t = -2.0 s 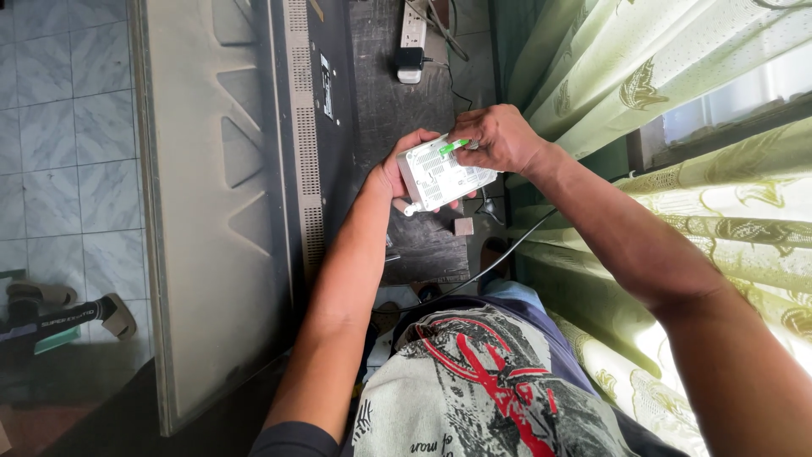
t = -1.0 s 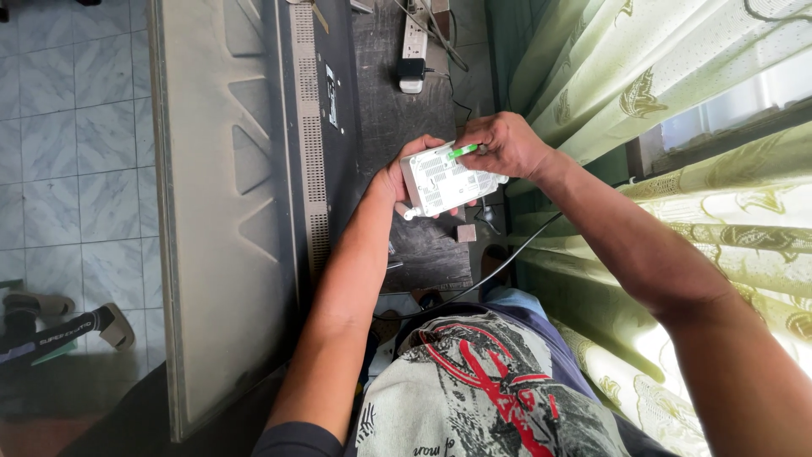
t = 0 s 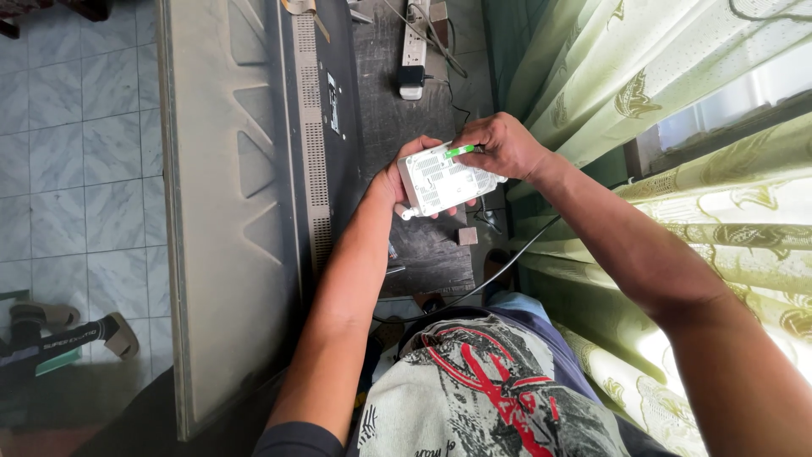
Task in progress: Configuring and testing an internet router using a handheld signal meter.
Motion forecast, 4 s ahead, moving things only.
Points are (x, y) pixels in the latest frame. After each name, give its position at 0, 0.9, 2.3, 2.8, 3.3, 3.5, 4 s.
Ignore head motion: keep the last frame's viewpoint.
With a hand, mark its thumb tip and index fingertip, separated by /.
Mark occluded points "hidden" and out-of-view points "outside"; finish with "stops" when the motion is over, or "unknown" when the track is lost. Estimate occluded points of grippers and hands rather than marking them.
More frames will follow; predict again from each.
white router with antennas: (448, 178) (441, 168) (431, 138) (423, 141) (423, 138) (414, 133) (415, 131)
thin fiber cable with green connector: (461, 150) (523, 97) (495, 122) (490, 132) (537, 88) (609, 48) (577, 171)
left hand: (441, 141)/(477, 172) (430, 135)/(470, 160) (421, 150)/(422, 134) (413, 151)/(414, 137) (415, 149)/(414, 136) (408, 144)/(406, 131) (407, 143)/(407, 129)
right hand: (461, 162)/(450, 151) (518, 115)/(510, 104) (474, 132)/(481, 126) (490, 146)/(487, 131) (528, 109)/(534, 94) (594, 67)/(602, 55) (761, 31)/(753, 19)

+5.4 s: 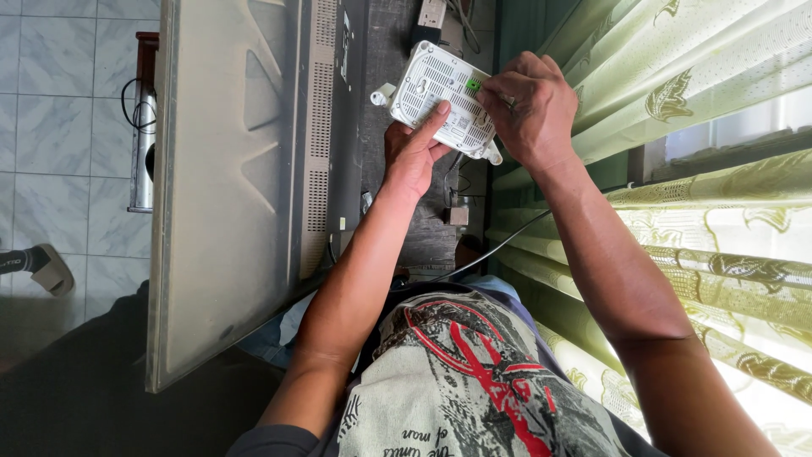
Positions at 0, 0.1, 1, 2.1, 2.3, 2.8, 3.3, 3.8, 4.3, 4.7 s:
white router with antennas: (447, 102) (446, 102) (455, 102) (453, 105) (443, 96) (442, 99) (460, 129) (447, 144) (448, 136) (454, 135)
thin fiber cable with green connector: (475, 86) (474, 87) (481, 84) (477, 88) (471, 74) (464, 73) (453, 102) (434, 123) (432, 115) (438, 124)
left hand: (444, 111)/(441, 100) (445, 111)/(441, 101) (456, 116)/(450, 102) (458, 119)/(447, 107) (443, 107)/(434, 96) (434, 114)/(435, 96) (457, 120)/(439, 96) (447, 95)/(454, 87) (444, 84)/(446, 82) (446, 84)/(439, 82)
right hand: (482, 94)/(487, 87) (482, 93)/(487, 87) (481, 93)/(487, 84) (481, 92)/(483, 81) (506, 71)/(516, 55) (484, 101)/(490, 84) (482, 99)/(476, 83) (496, 96)/(504, 86) (487, 88)/(476, 80) (481, 94)/(469, 84)

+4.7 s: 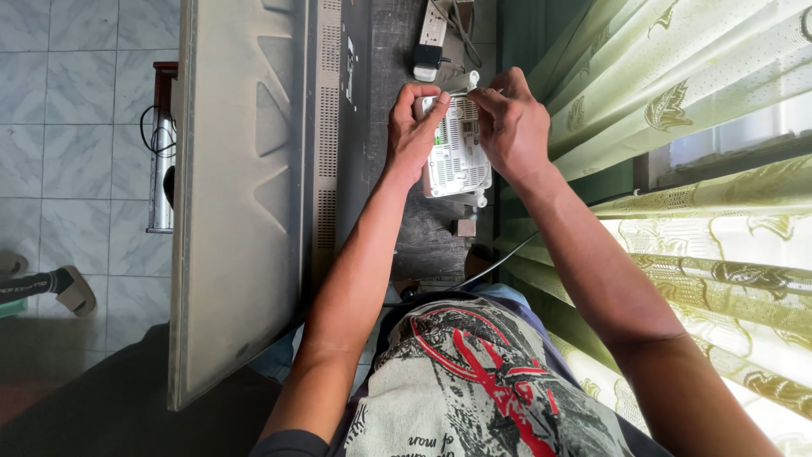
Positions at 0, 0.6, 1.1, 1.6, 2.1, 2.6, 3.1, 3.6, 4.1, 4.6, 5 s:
white router with antennas: (455, 145) (461, 162) (465, 152) (461, 149) (457, 141) (457, 138) (478, 141) (476, 138) (477, 142) (476, 138) (473, 133)
thin fiber cable with green connector: (439, 135) (436, 154) (440, 160) (446, 162) (440, 162) (439, 163) (469, 168) (483, 166) (491, 166) (491, 163) (491, 157)
left hand: (446, 96)/(439, 95) (440, 119)/(450, 116) (438, 116)/(446, 117) (438, 116)/(441, 117) (425, 117)/(426, 115) (408, 127)/(417, 121) (455, 143)/(434, 78) (468, 113)/(474, 74) (473, 102)/(468, 99) (470, 93)/(458, 93) (469, 89)/(453, 92)
right hand: (480, 105)/(468, 96) (468, 120)/(455, 109) (478, 111)/(473, 103) (476, 126)/(463, 111) (485, 124)/(477, 109) (487, 114)/(490, 85) (482, 119)/(472, 91) (488, 94)/(503, 69) (484, 101)/(497, 95) (490, 95)/(502, 92) (499, 93)/(517, 94)

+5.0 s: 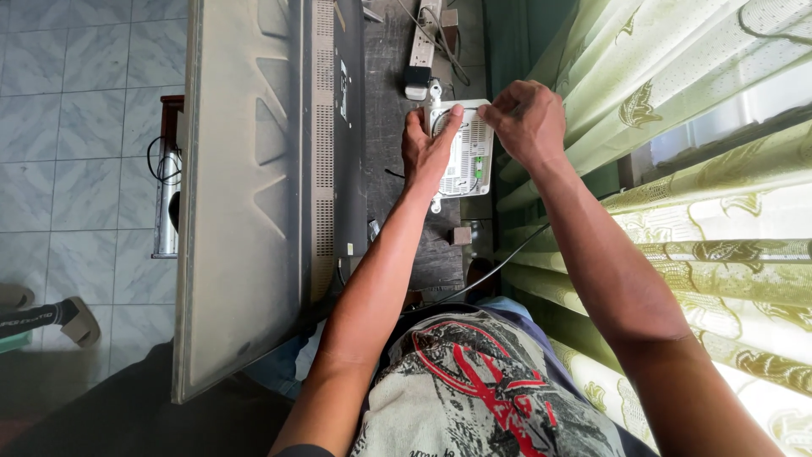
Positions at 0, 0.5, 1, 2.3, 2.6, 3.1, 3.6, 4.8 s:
white router with antennas: (461, 149) (484, 140) (474, 149) (475, 148) (483, 152) (482, 157) (486, 155) (466, 122)
thin fiber cable with green connector: (478, 170) (512, 132) (495, 137) (475, 120) (478, 120) (477, 123) (482, 130) (449, 103)
left hand: (455, 107)/(440, 111) (446, 125)/(429, 118) (451, 131)/(452, 86) (457, 125)/(460, 108) (456, 130)/(466, 115) (460, 125)/(467, 119) (463, 139)/(468, 114) (447, 107)/(437, 91)
right hand: (483, 111)/(500, 111) (475, 97)/(472, 91) (469, 107)/(475, 91) (474, 113)/(480, 106) (479, 118)/(480, 111) (482, 124)/(484, 115) (484, 120)/(497, 92) (474, 79)/(474, 73)

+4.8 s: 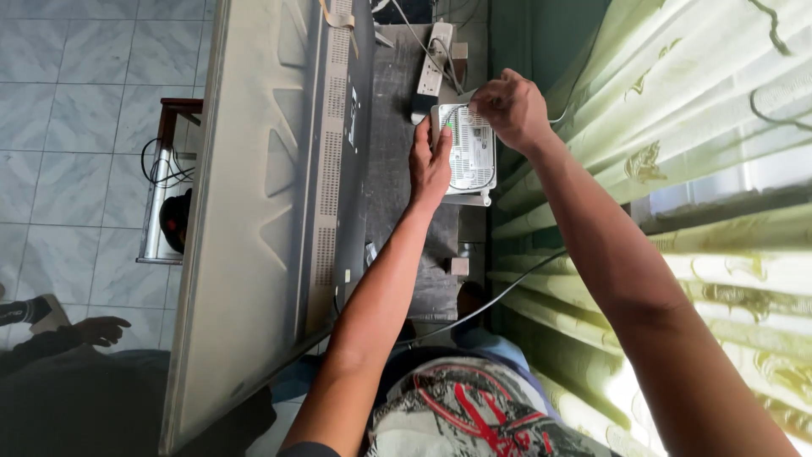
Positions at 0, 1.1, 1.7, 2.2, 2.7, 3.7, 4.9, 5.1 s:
white router with antennas: (464, 149) (449, 146) (448, 147) (447, 146) (460, 154) (445, 168) (439, 161) (439, 160)
thin fiber cable with green connector: (449, 128) (436, 147) (436, 150) (435, 150) (438, 147) (488, 168) stops
left hand: (448, 132)/(439, 116) (438, 108)/(440, 113) (446, 112)/(445, 115) (445, 113)/(444, 114) (439, 118)/(451, 123) (431, 149)/(426, 140) (427, 150)/(414, 135) (428, 148)/(413, 134)
right hand: (475, 108)/(475, 102) (479, 104)/(481, 100) (482, 116)/(486, 112) (500, 104)/(507, 100) (488, 155)/(480, 149) (535, 142)/(533, 158) (461, 186)/(454, 193) (459, 187)/(454, 195)

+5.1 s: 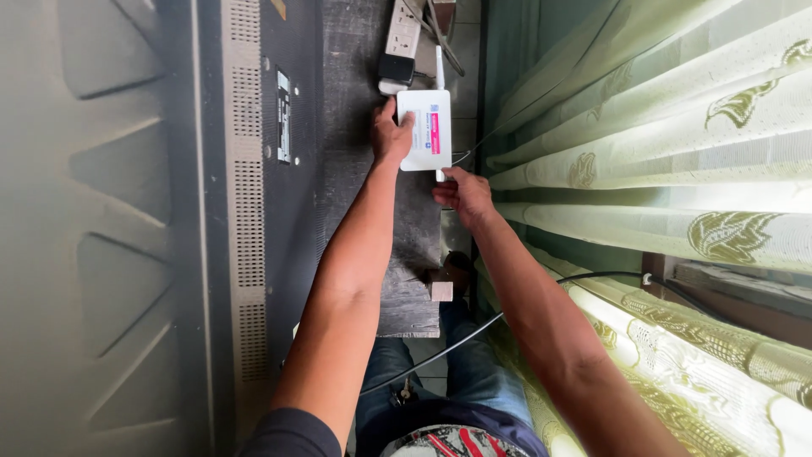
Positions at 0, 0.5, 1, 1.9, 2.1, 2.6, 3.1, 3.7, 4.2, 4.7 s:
white router with antennas: (424, 129) (420, 130) (422, 126) (429, 137) (431, 135) (424, 118) (427, 104) (425, 100) stops
thin fiber cable with green connector: (482, 142) (490, 142) (558, 85) (557, 88) (557, 88) (557, 88) (552, 84) (506, 100) stops
white power strip with black adapter: (401, 43) (401, 43) (401, 43) (400, 31) stops
left hand: (411, 114)/(393, 96) (406, 112)/(392, 99) (404, 109)/(392, 96) (397, 97)/(374, 82) (396, 86)/(377, 67) (400, 102)/(388, 88) (392, 117)/(388, 102) (433, 150)/(395, 122) (415, 141)/(394, 124) (414, 142)/(392, 126)
right hand: (447, 167)/(442, 174) (498, 126)/(500, 126) (610, 17)/(606, 13) (445, 134)/(451, 125) (447, 134)/(456, 127) (446, 109)/(449, 109) (486, 97)/(485, 93) (483, 111)/(486, 112) (426, 150)/(438, 145) (436, 150)/(443, 145)

